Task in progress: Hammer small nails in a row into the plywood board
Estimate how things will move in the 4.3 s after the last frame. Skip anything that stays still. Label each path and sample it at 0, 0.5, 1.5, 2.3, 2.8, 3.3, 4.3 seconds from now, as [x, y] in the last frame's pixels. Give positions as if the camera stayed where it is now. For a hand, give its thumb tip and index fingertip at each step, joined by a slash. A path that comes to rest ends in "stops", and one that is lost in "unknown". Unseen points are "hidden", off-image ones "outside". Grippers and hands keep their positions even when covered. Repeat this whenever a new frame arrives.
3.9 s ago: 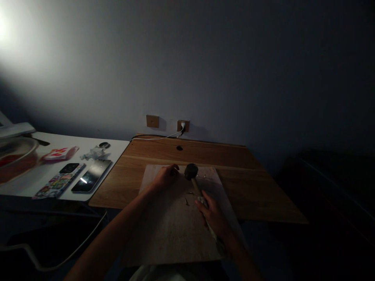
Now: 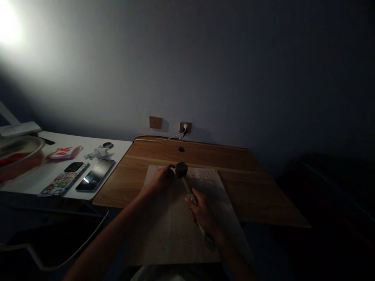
rubber mallet with pale handle: [191, 197] [219, 206] [196, 200] [179, 192] [181, 194] [209, 206] [178, 193]
small metal nail: [189, 203] [189, 203] [189, 203] hidden hidden hidden [163, 173]
right hand: [186, 198]/[185, 196] [213, 208]/[211, 202] [190, 201]/[189, 197] [174, 193]/[174, 193] [177, 195]/[177, 194] [204, 209]/[204, 202] [174, 195]/[176, 197]

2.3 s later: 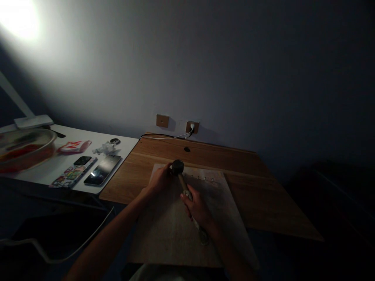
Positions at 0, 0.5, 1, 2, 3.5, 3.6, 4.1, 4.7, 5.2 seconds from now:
rubber mallet with pale handle: [187, 194] [189, 195] [216, 210] [187, 195] [220, 220] [215, 221] [206, 219] [197, 211] [197, 211]
plywood board: [189, 209] [189, 209] [189, 209] [189, 209] [189, 209] [189, 209] [189, 209] [195, 211] [250, 210]
right hand: [180, 194]/[180, 193] [183, 196]/[183, 195] [210, 211]/[210, 205] [180, 195]/[182, 197] [218, 214]/[213, 211] [215, 214]/[210, 209] [207, 225]/[204, 216] [230, 230]/[224, 218] [290, 228]/[283, 219]

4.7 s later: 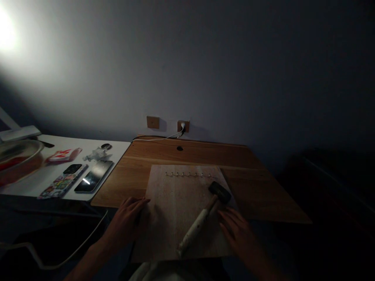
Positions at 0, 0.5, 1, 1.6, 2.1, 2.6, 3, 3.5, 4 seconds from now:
plywood board: [187, 208] [240, 201] [252, 201] [204, 202] [178, 201] stops
small metal nail: [167, 174] [167, 174] [167, 174] [167, 174] [167, 174] [159, 168] hidden hidden hidden
small metal nail: [172, 174] [172, 174] [172, 174] [172, 174] [172, 174] [172, 174] [172, 174] [164, 167] hidden
small metal nail: [202, 175] [202, 175] [202, 175] [202, 175] [202, 175] [202, 175] [202, 175] [194, 170] hidden
small metal nail: [210, 176] [210, 176] [210, 176] [210, 176] [210, 176] [201, 170] hidden hidden hidden
left hand: [146, 213]/[152, 201] [210, 220]/[213, 201] [227, 216]/[228, 205] [168, 197]/[173, 194] [153, 176]/[156, 172] [159, 168]/[162, 169] [157, 159]/[156, 162] [163, 170]/[165, 170] [163, 159]/[161, 163]
right hand: [222, 222]/[216, 212] [279, 214]/[273, 207] unknown

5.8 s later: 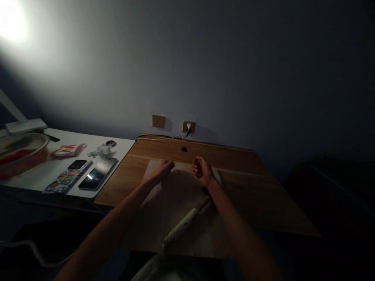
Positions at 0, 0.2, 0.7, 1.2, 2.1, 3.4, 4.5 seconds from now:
plywood board: [183, 204] [183, 204] [183, 204] [183, 204] [183, 204] [153, 193] [192, 208]
left hand: [173, 164]/[173, 167] [177, 172]/[179, 171] [182, 165]/[181, 168] unknown
right hand: [194, 155]/[194, 164] [192, 158]/[196, 165] [187, 162]/[191, 170] [169, 166]/[174, 177] [222, 190]/[218, 187] [191, 209]/[190, 199] [236, 222]/[235, 211]

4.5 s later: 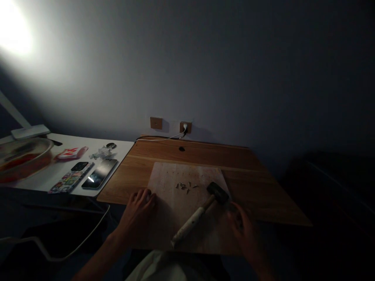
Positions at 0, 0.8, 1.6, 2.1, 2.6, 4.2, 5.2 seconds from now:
rubber mallet with pale handle: [201, 212] [217, 220] [226, 212] [225, 212] [224, 211] [229, 204] [224, 198]
left hand: [151, 206]/[156, 200] [198, 200]/[206, 193] [182, 199]/[185, 201] [183, 204]/[183, 204] [186, 203]/[190, 205] unknown
right hand: [229, 213]/[228, 204] [215, 215]/[216, 208] [225, 215]/[224, 202] [224, 213]/[222, 202] [222, 213]/[219, 213] [223, 202]/[223, 198] [220, 197]/[218, 192]

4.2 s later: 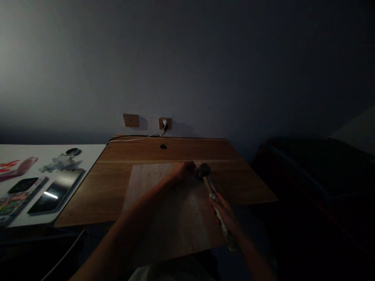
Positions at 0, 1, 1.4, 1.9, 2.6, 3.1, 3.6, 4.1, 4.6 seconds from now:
rubber mallet with pale handle: [213, 197] [209, 192] [207, 193] [208, 193] [208, 192] [208, 192] [209, 192] [199, 190] [204, 191]
right hand: [208, 197]/[208, 192] [205, 193]/[203, 187] [204, 194]/[202, 188] [204, 194]/[203, 188] [205, 193]/[203, 189] [206, 193]/[204, 192] [206, 193]/[204, 190] [195, 192]/[197, 196] [201, 192]/[201, 195]

